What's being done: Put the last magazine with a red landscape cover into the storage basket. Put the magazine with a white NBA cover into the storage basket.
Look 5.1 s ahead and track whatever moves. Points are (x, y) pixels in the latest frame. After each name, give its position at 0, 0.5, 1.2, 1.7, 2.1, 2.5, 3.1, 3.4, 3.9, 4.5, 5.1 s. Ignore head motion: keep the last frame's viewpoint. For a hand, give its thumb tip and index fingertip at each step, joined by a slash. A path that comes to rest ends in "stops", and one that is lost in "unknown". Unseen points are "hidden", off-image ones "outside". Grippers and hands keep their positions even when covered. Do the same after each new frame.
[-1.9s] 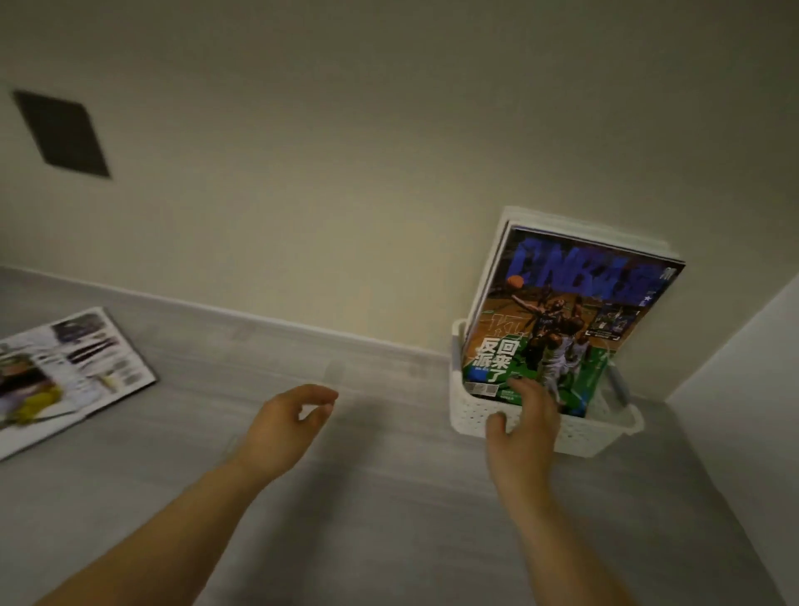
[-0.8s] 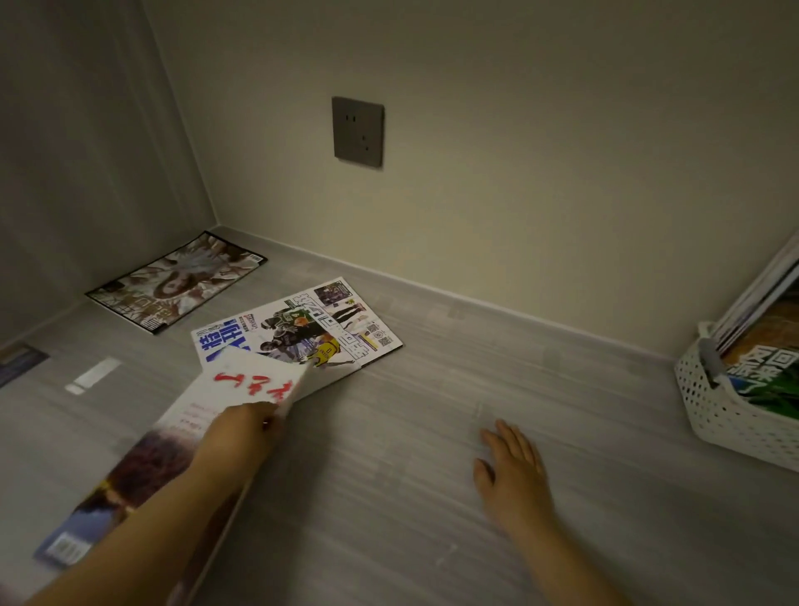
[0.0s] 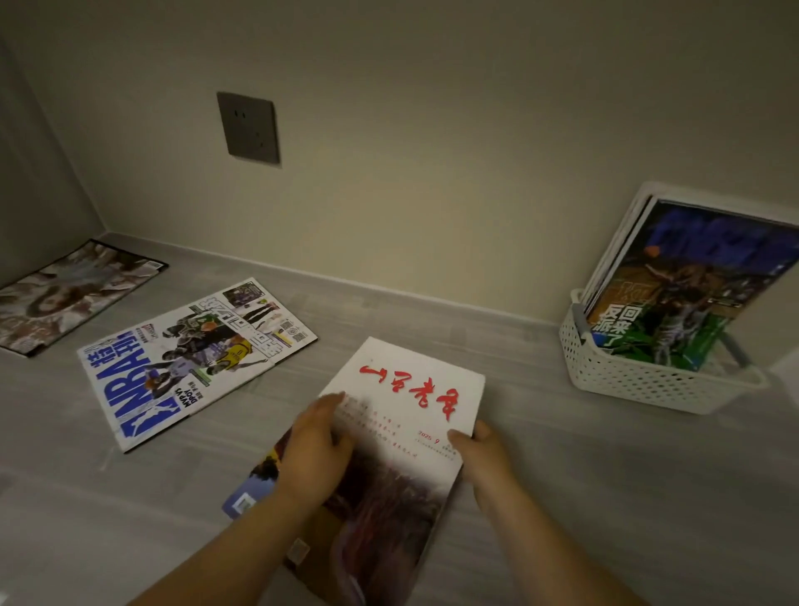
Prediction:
magazine with red title and landscape cover: (368, 469) (544, 370) (691, 275) (647, 298) (642, 297) (640, 311) stops
white NBA magazine: (194, 355) (194, 355) (194, 355) (194, 355) (194, 355) (194, 355) (194, 355) (232, 369) (245, 386) (244, 390) (270, 403)
left hand: (346, 425)/(340, 390) (498, 356)/(491, 335) (662, 276)/(650, 262) (617, 297)/(590, 272) (607, 301)/(596, 284) (586, 334)/(571, 314) (239, 371)/(245, 359) (161, 372)/(145, 350) (172, 347)/(148, 312) (131, 343)/(129, 332) (180, 331)/(169, 316)
right hand: (448, 440)/(442, 423) (656, 353)/(645, 332) outside (739, 303)/(758, 287) (717, 323)/(725, 294) (735, 336)/(747, 313) (414, 366)/(416, 342) (342, 399)/(350, 367) (339, 410)/(353, 408) (337, 407)/(353, 392) (268, 342)/(265, 264)

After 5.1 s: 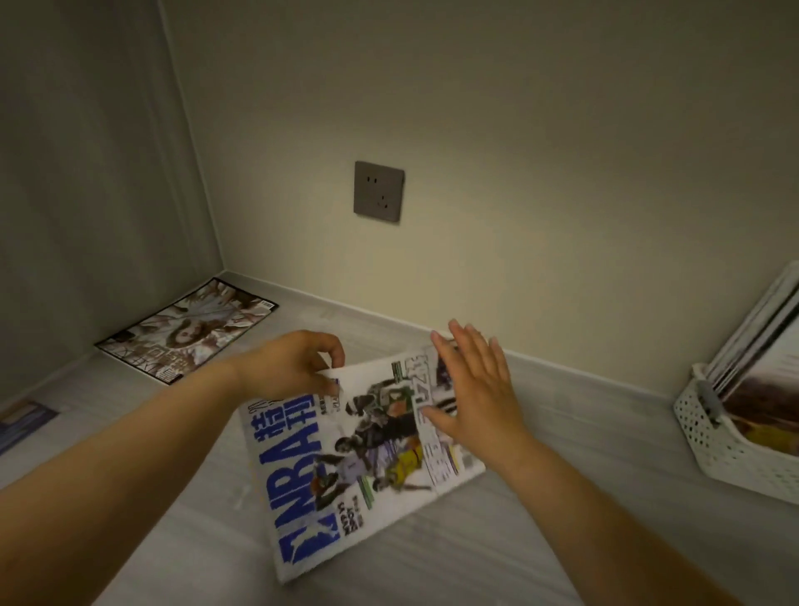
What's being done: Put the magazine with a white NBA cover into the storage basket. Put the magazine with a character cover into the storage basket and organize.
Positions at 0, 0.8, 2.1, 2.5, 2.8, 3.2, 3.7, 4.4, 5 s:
white NBA magazine: (362, 450) (368, 568) (793, 387) outside outside outside outside outside outside
left hand: (343, 386)/(341, 373) (312, 536)/(277, 495) (763, 348)/(788, 334) outside outside outside (767, 347)/(764, 337) (653, 378)/(642, 371) (168, 452)/(175, 442)
right hand: (414, 402)/(428, 329) (443, 510)/(449, 457) outside outside outside outside outside outside (373, 418)/(374, 402)

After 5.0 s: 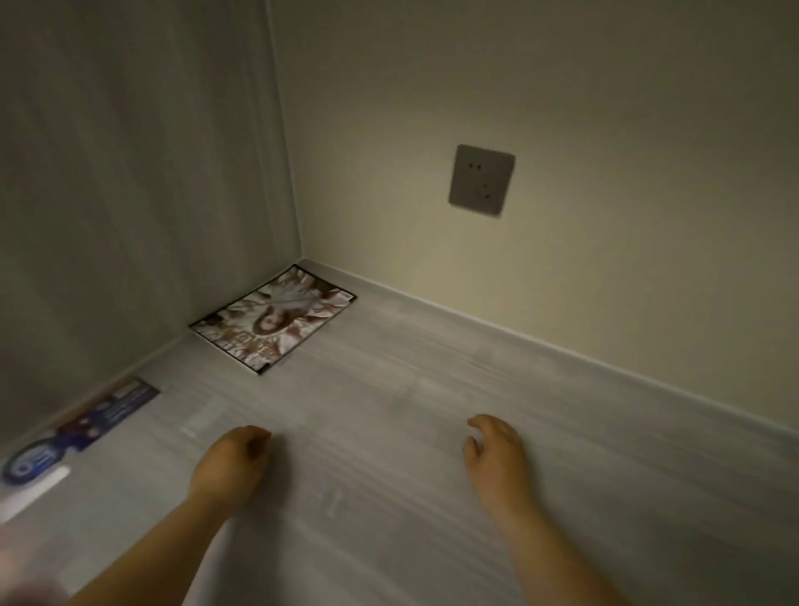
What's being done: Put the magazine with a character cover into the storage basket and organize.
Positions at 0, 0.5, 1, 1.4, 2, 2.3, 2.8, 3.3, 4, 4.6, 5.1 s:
magazine with woman on cover: (275, 316) (275, 316) (272, 315) (344, 398) (344, 455) (371, 456) (555, 450) outside outside outside outside
left hand: (263, 447)/(267, 435) (285, 374)/(266, 345) (273, 344)/(274, 344) (268, 449)/(297, 426) (265, 442)/(237, 422) (317, 449)/(311, 458) (510, 438)/(539, 431) outside outside outside outside
right hand: (470, 434)/(469, 415) (416, 447)/(423, 450) (416, 448)/(425, 442) (435, 442)/(451, 426) (408, 438)/(423, 416) (422, 481)/(440, 455) (618, 529)/(616, 510) outside outside outside outside

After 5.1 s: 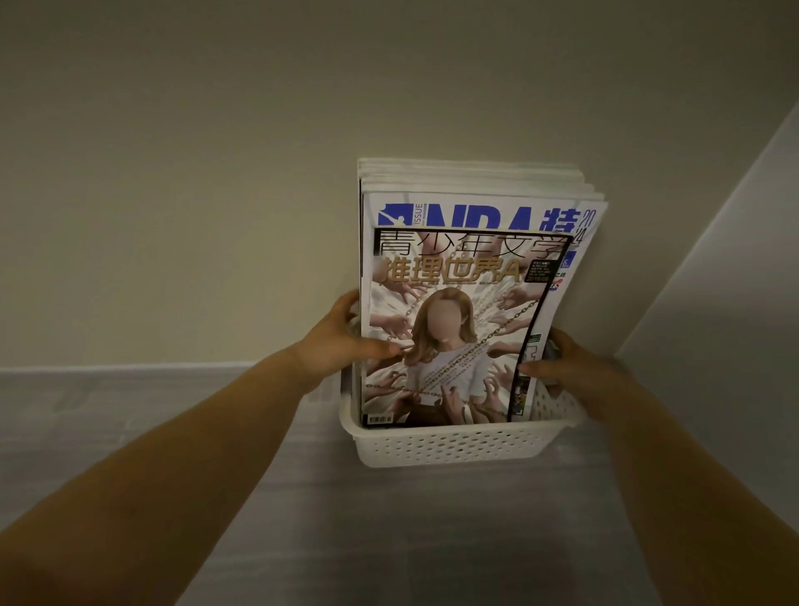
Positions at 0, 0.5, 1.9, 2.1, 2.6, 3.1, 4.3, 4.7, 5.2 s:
white NBA magazine: (468, 269) (466, 269) (684, 431) outside outside outside outside outside outside
magazine with woman on cover: (453, 331) (451, 330) (667, 603) outside outside outside outside outside outside
white perforated storage basket: (456, 440) (456, 440) outside outside hidden hidden outside outside outside
left hand: (395, 353)/(373, 292) (392, 348)/(374, 298) outside/(507, 561) outside outside outside outside outside outside
right hand: (518, 372)/(526, 334) (515, 325)/(512, 287) outside outside unknown

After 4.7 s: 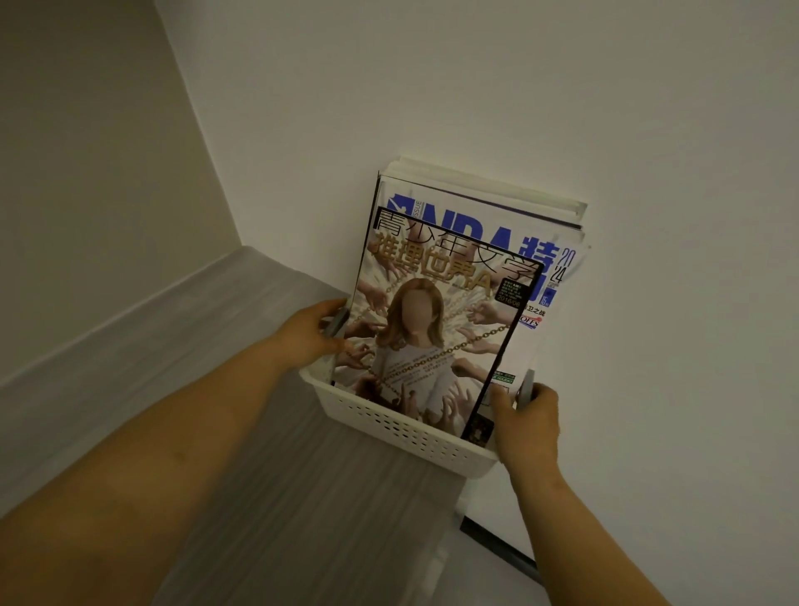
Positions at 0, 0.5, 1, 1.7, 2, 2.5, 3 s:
white NBA magazine: (468, 265) (465, 268) (466, 252) (471, 243) (470, 238) (468, 238) (462, 240)
magazine with woman on cover: (424, 331) (419, 331) (432, 308) (435, 301) stops
white perforated storage basket: (399, 431) (423, 404) stops
left hand: (354, 343)/(344, 297) (387, 317)/(402, 283) (397, 293)/(395, 250) (370, 288)/(350, 264) (364, 313)/(355, 288) (378, 285)/(383, 257) (381, 285)/(379, 256)
right hand: (490, 382)/(512, 383) (480, 344)/(487, 308) (489, 314)/(517, 268) (511, 330)/(522, 313) (509, 318)/(531, 305) (501, 308)/(531, 291) (497, 320)/(527, 294)

